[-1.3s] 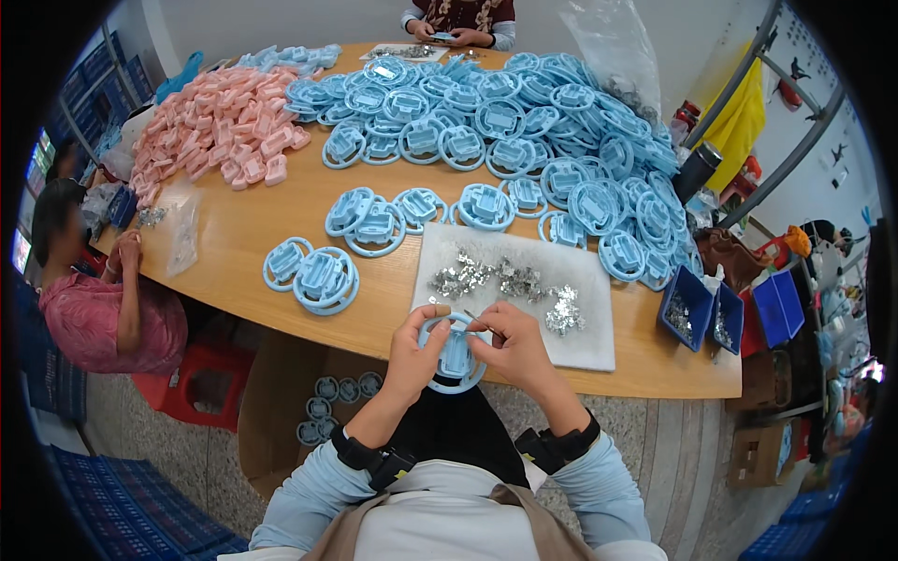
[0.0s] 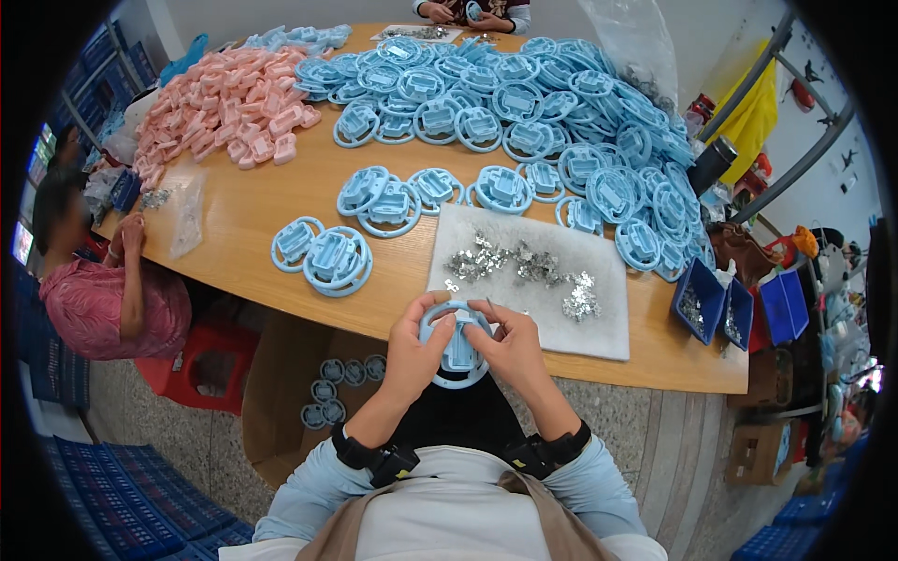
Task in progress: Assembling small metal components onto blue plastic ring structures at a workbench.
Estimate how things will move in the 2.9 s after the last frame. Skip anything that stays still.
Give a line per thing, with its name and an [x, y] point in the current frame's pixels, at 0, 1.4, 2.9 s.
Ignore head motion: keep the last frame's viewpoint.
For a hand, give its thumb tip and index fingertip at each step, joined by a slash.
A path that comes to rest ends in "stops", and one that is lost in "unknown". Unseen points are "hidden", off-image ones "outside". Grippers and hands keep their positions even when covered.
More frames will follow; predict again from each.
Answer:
light blue plastic ring: [335, 255] [391, 278] [448, 335]
left hand: [451, 316]/[447, 298] [369, 274]/[399, 265] [446, 331]/[452, 307]
right hand: [469, 329]/[474, 307] [407, 319]/[411, 309] [467, 319]/[459, 305]

